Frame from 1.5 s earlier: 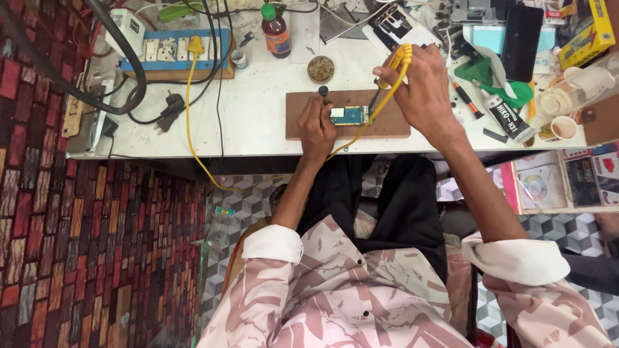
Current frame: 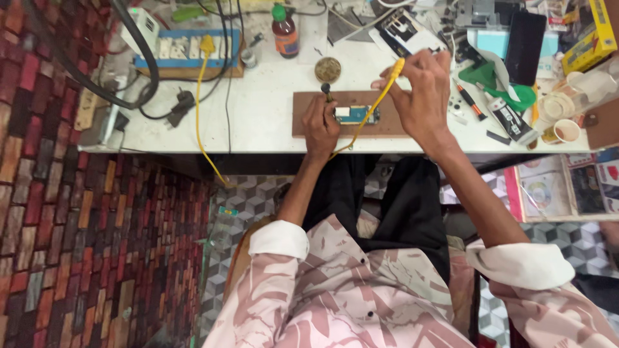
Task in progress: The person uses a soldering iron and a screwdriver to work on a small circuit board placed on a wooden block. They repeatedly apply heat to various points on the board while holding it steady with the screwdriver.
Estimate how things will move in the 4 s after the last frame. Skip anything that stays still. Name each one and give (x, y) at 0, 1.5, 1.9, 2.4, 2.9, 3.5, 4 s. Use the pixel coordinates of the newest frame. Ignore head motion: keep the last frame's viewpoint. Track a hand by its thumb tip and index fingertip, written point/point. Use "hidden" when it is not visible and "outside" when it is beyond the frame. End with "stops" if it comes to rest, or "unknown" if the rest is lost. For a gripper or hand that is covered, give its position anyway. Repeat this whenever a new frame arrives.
yellow soldering iron: (389, 79) (392, 81) (400, 80) (396, 76) (408, 93) (459, 103) (447, 117)
small black and green screwdriver: (327, 95) (323, 100) (321, 104) (316, 101) (314, 101) (309, 101) (327, 97)
left hand: (329, 103)/(328, 96) (325, 105)/(326, 103) (324, 104)/(326, 105) (319, 106)/(323, 104) (319, 105)/(322, 103) (312, 104)/(317, 102) (329, 100)/(331, 100)
right hand: (374, 81)/(387, 71) (379, 78)/(389, 80) (395, 67)/(399, 77) (387, 74)/(391, 79) (402, 89)/(411, 91) (492, 99)/(477, 106) (476, 112)/(465, 117)

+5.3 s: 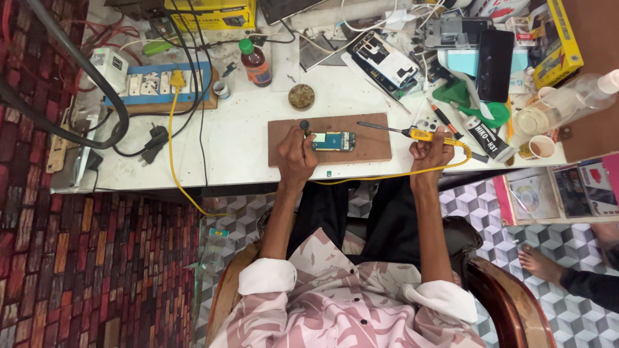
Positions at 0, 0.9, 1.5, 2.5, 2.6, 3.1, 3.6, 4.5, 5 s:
yellow soldering iron: (419, 134) (416, 134) (415, 136) (413, 129) (411, 124) (417, 117) (406, 117) (376, 104) (382, 110)
right hand: (443, 127)/(435, 139) (437, 126)/(432, 139) (436, 128)/(434, 142) (434, 115)/(434, 131) (433, 111)/(434, 126) (441, 99)/(441, 115) (425, 97)/(427, 114) (360, 111)/(376, 106) (367, 111)/(376, 111)

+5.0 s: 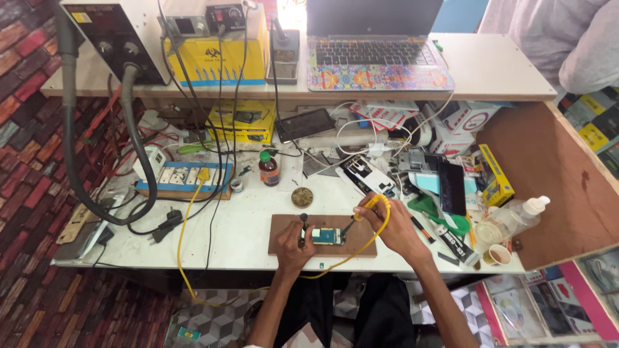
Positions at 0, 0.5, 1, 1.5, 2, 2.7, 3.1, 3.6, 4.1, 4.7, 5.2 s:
right hand: (356, 207)/(362, 209) (362, 212)/(367, 211) (368, 211)/(370, 212) (370, 210)/(374, 211) (367, 214)/(370, 210) (366, 212)/(369, 212) (359, 209)/(364, 211) (351, 202)/(357, 208) (356, 196)/(362, 198) (364, 198)/(369, 199) (362, 203)/(367, 202)

